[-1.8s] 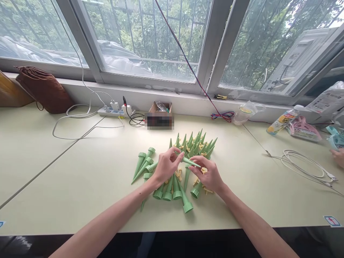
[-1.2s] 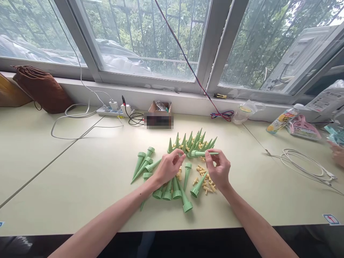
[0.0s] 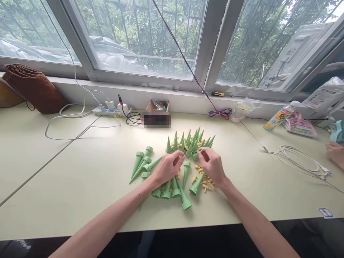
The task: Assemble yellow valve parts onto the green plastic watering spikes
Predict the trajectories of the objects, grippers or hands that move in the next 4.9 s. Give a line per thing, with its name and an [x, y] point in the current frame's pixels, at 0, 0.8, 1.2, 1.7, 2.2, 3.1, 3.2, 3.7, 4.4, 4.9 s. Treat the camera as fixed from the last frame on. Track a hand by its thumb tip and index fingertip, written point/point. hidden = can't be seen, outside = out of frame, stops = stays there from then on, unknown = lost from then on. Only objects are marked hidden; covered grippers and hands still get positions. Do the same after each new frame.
green plastic watering spike: [185, 173] [185, 173] [185, 173] [186, 173] [187, 172] [188, 169] [188, 169] [189, 167] [187, 165] [187, 165]
left hand: [184, 158]/[185, 159] [188, 164]/[188, 161] [189, 165]/[189, 161] [187, 165]/[189, 163] [186, 161]/[188, 161] [188, 159]/[186, 158] [186, 157]/[186, 158] [187, 158]/[189, 157] [185, 155]/[185, 155] [185, 156]/[186, 155]
right hand: [199, 152]/[198, 154] [197, 152]/[197, 152] [197, 153]/[198, 149] [195, 158]/[194, 161] [190, 160]/[189, 161] [191, 160]/[188, 159] [192, 159]/[189, 159] [193, 159]/[191, 158] [195, 158]/[195, 164] [196, 166]/[199, 168]

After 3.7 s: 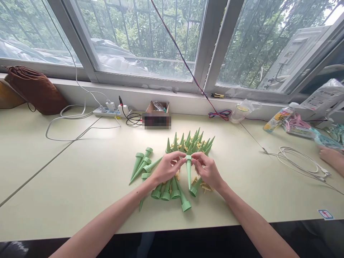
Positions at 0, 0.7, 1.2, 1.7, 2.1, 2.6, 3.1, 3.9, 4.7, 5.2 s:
left hand: [187, 159]/[189, 158] [185, 157]/[185, 156] [185, 157]/[186, 156] [185, 157]/[186, 156] [186, 156]/[186, 155] stops
right hand: [193, 160]/[191, 159] [195, 159]/[195, 165] [195, 168]/[199, 170] [194, 162]/[194, 167] [193, 160]/[193, 164] [191, 166]/[191, 168] [192, 175]/[192, 172] [191, 178]/[188, 175] [189, 168]/[190, 176] [193, 160]/[189, 163]

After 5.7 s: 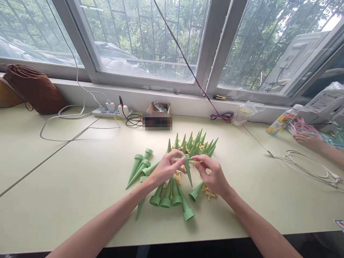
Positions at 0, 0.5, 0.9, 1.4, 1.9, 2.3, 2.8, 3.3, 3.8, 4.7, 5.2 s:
left hand: [188, 158]/[187, 159] [189, 160]/[186, 161] [188, 160]/[188, 162] [188, 162]/[189, 164] stops

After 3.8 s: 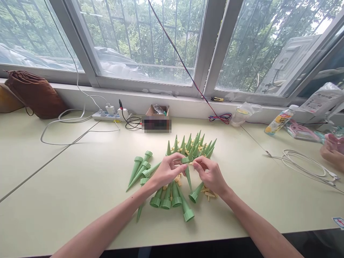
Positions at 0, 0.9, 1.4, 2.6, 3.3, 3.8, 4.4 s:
right hand: [194, 163]/[193, 167] [193, 164]/[193, 168] [193, 168]/[190, 161] [193, 168]/[189, 166] stops

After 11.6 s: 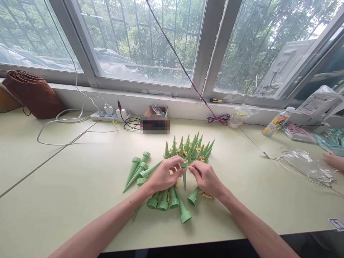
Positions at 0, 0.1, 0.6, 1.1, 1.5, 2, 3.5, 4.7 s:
right hand: [191, 167]/[192, 175] [191, 167]/[193, 176] [191, 166]/[190, 173] [189, 170]/[186, 164] [189, 169]/[187, 166] [189, 169]/[187, 169] [192, 164]/[190, 172] [193, 164]/[199, 175]

